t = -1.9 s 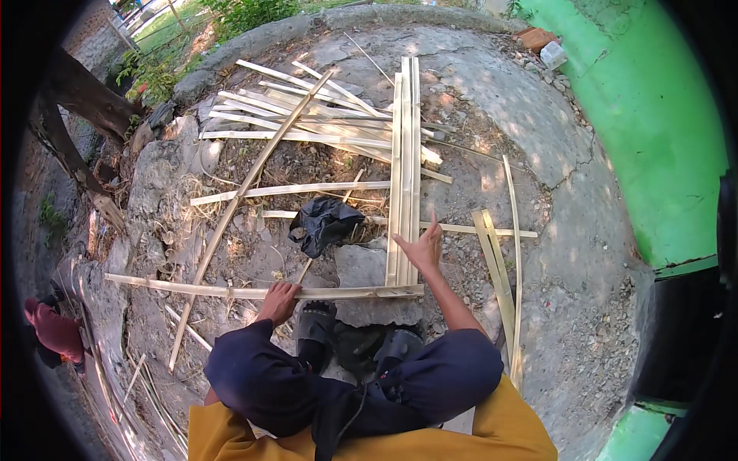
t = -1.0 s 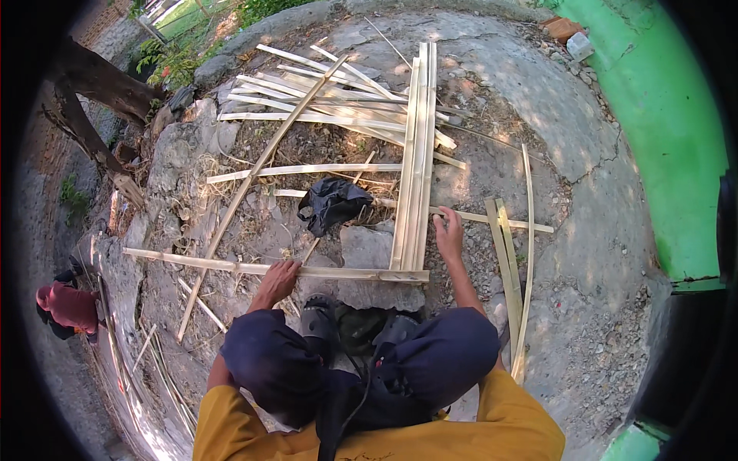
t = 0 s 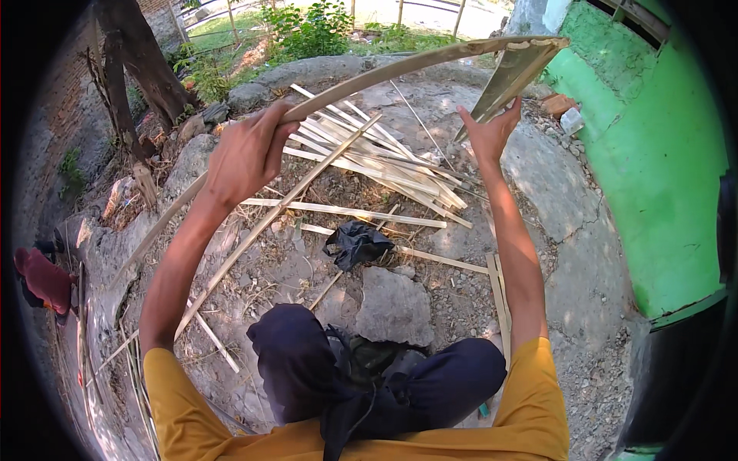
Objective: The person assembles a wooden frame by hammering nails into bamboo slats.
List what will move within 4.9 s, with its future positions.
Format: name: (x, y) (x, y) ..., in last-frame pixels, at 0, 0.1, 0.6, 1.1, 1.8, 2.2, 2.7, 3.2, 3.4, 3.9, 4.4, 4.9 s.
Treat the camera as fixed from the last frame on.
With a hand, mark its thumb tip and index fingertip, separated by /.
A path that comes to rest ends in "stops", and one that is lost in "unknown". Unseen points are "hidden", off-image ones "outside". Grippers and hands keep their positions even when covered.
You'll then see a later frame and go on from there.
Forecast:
L-shaped bamboo slat frame: (505, 83) (515, 66) (588, 201) (458, 279) (441, 316) (442, 323) (443, 331) (437, 330) (437, 326) stops
wide tan bamboo slat: (502, 311) (502, 311) (502, 311) (502, 311) (502, 311) (502, 311) (502, 311) (502, 311) (502, 311) (510, 336) (510, 337) (499, 328)
greenish bamboo slat: (507, 302) (507, 302) (507, 302) (507, 302) (507, 302) (507, 302) (507, 302) (507, 302) (507, 302) (515, 328) (515, 330) (506, 318)
left hand: (289, 125)/(289, 111) (274, 105)/(275, 94) (236, 8)/(243, 33) (321, 237)/(321, 250) (322, 279)/(319, 283) (320, 280)/(317, 283) (318, 279)/(318, 277) stops
right hand: (463, 105)/(522, 92) (472, 89)/(534, 78) (583, 113)/(608, 49) (460, 296)/(475, 246) (447, 311)/(460, 299) (445, 339)/(449, 331) (463, 339)/(465, 347) (445, 351)/(456, 331) (477, 335)/(486, 324) (504, 346)/(519, 338) (506, 347)/(517, 339) (507, 332)/(516, 328)

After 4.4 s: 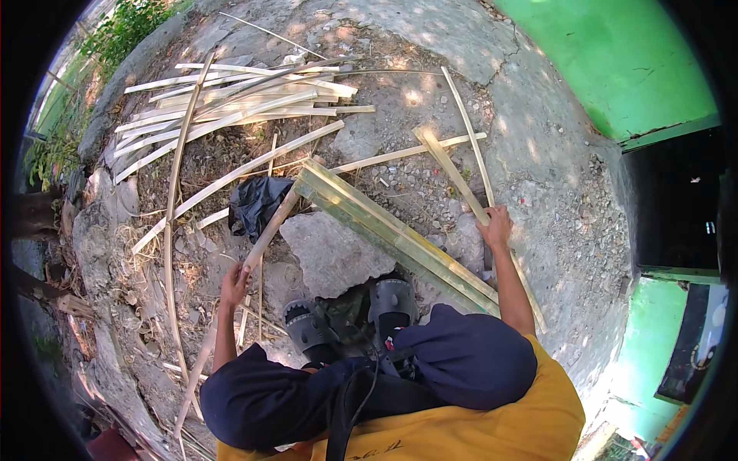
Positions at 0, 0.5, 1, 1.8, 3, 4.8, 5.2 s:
wide tan bamboo slat: (480, 214) (462, 211) (464, 170) (339, 258) (356, 255) (380, 265) (387, 264)
greenish bamboo slat: (484, 212) (471, 201) (486, 220) stops
left hand: (247, 263)/(248, 262) (248, 264)/(245, 261) (226, 247)/(221, 234) (287, 207)/(278, 187) (290, 194)/(287, 187) (295, 188)/(292, 183) (294, 188)/(292, 183)
right hand: (480, 221)/(488, 208) (473, 205)/(481, 196) (469, 189)/(474, 173) (403, 272)/(402, 245) (399, 276)/(401, 259) (401, 277)/(404, 261) (484, 252)/(494, 246)

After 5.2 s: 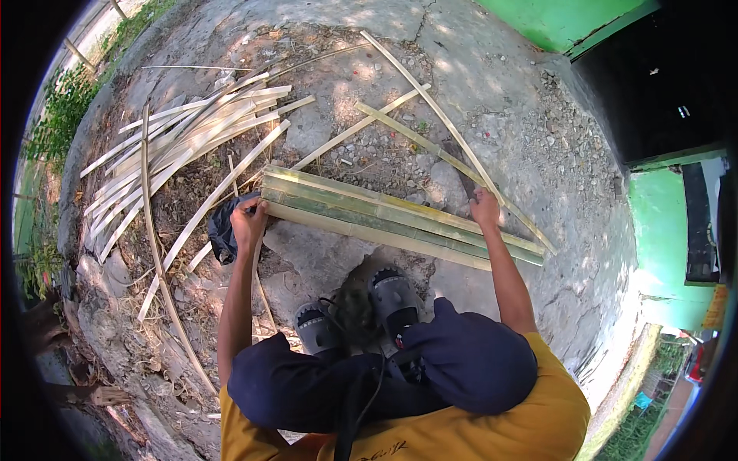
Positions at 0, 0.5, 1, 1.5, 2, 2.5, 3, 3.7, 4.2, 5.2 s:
wide tan bamboo slat: (375, 236) (374, 236) (368, 235) (368, 234) (361, 231) (363, 233) (370, 232) (362, 232) (374, 234) (373, 234)
hammer with teal handle: hidden (475, 210) (454, 194) (432, 179) (433, 170) (445, 172) (413, 231) (413, 243) (407, 248) (408, 248)
right hand: (468, 195)/(475, 186) (471, 210)/(485, 197) (418, 201)/(432, 201) (415, 170)/(425, 160) (430, 173)/(436, 164) (435, 178)/(445, 179) (402, 247)/(413, 231) (402, 247)/(409, 236) stops

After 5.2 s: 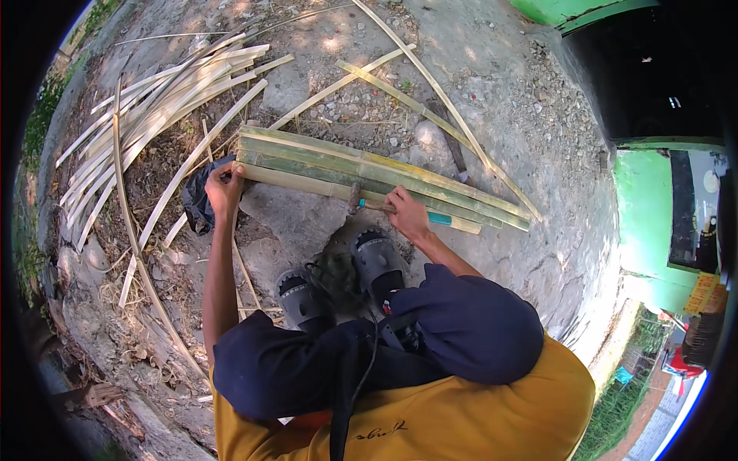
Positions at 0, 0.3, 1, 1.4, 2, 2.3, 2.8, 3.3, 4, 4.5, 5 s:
wide tan bamboo slat: (355, 195) (356, 196) (360, 192) (362, 188) (390, 130) (389, 132) (375, 129) (312, 160) (149, 128) (139, 33) (142, 24)
hammer with teal handle: (392, 209) (391, 209) (392, 212) (395, 208) (413, 141) (416, 141) (419, 141) (364, 178) (396, 181) (426, 177) (479, 125)
left hand: (240, 163)/(231, 160) (241, 163)/(234, 161) (240, 162)/(237, 159) (232, 159)/(231, 153) (254, 146)/(240, 125) (252, 155)/(241, 135) (277, 161)/(274, 147) (282, 165)/(298, 169) (97, 155)/(110, 146) (157, 64)/(167, 68) (208, 141)/(215, 142)
right hand: (388, 209)/(389, 201) (388, 209)/(389, 200) (386, 213)/(390, 203) (394, 203)/(394, 196) (411, 140)/(410, 132) (415, 142)/(414, 133) (412, 138)/(414, 132) (362, 176)/(365, 169) (391, 182)/(398, 180) (423, 175)/(422, 169) (472, 128)/(477, 125)

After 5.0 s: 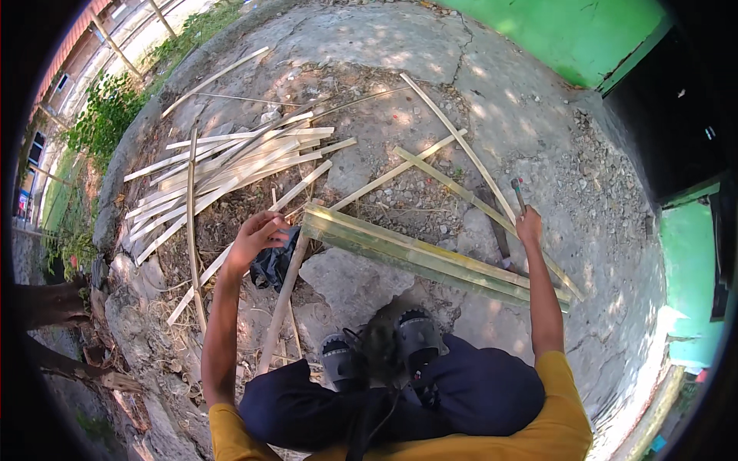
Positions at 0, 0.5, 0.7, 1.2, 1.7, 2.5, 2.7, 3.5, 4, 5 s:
long narrow bamboo slat: (475, 159) (494, 183) (491, 172) (407, 241) (419, 271) (423, 283) (423, 284) (417, 281) stops
hammer with teal handle: (525, 210) (518, 221) (522, 212) (513, 278) (516, 312) (532, 328) stops
left hand: (277, 215)/(283, 216) (295, 241)/(299, 242) (304, 238)/(307, 236) (288, 205)/(285, 208) (293, 225)/(275, 218) (297, 228)/(291, 228) (298, 230)/(293, 230) stops
right hand: (518, 212)/(523, 209) (512, 215)/(517, 210) (518, 210)/(521, 201) (510, 275)/(514, 267) (517, 307)/(520, 303) (530, 315)/(536, 315) (531, 320)/(539, 318) (532, 312)/(538, 312) stops

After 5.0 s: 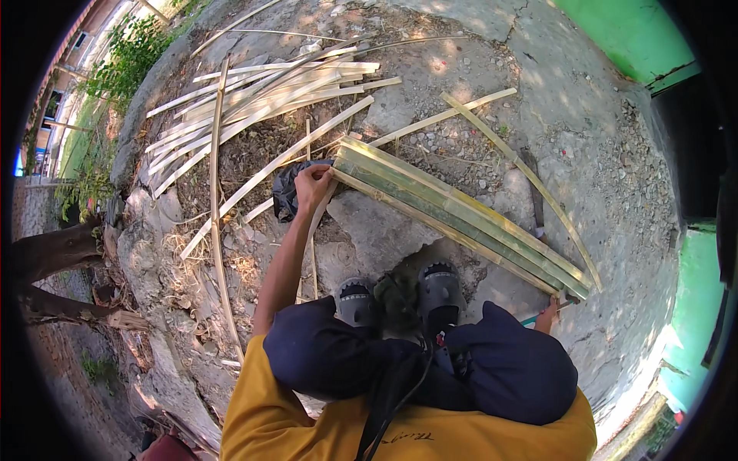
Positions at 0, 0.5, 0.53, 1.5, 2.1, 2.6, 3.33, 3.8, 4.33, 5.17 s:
long narrow bamboo slat: (444, 229) (444, 227) (445, 228) (445, 227) (448, 227) (443, 225) (426, 217) stops
hammer with teal handle: (549, 312) (571, 314) (571, 315) (495, 241) (493, 242) (499, 236) (512, 264) (417, 243) (396, 244) (395, 243)
black plastic bag: (291, 188) (291, 188) (291, 188) (291, 188) (291, 188) (291, 188) (291, 188) (299, 185) stops
left hand: (331, 168)/(328, 164) (332, 166)/(328, 162) (333, 166)/(329, 162) (332, 168)/(329, 160) (333, 165)/(330, 161) (334, 166)/(332, 164) (280, 212)/(279, 209) (299, 197)/(296, 191) (301, 187)/(304, 181) (309, 187)/(311, 187)
right hand: (554, 296)/(556, 297) (564, 297)/(563, 300) (565, 297)/(564, 301) (475, 251)/(493, 234) (475, 248)/(493, 233) (481, 244)/(498, 235) (502, 264)/(506, 255) (413, 250)/(411, 237) (392, 249)/(391, 237) (390, 248)/(389, 236)

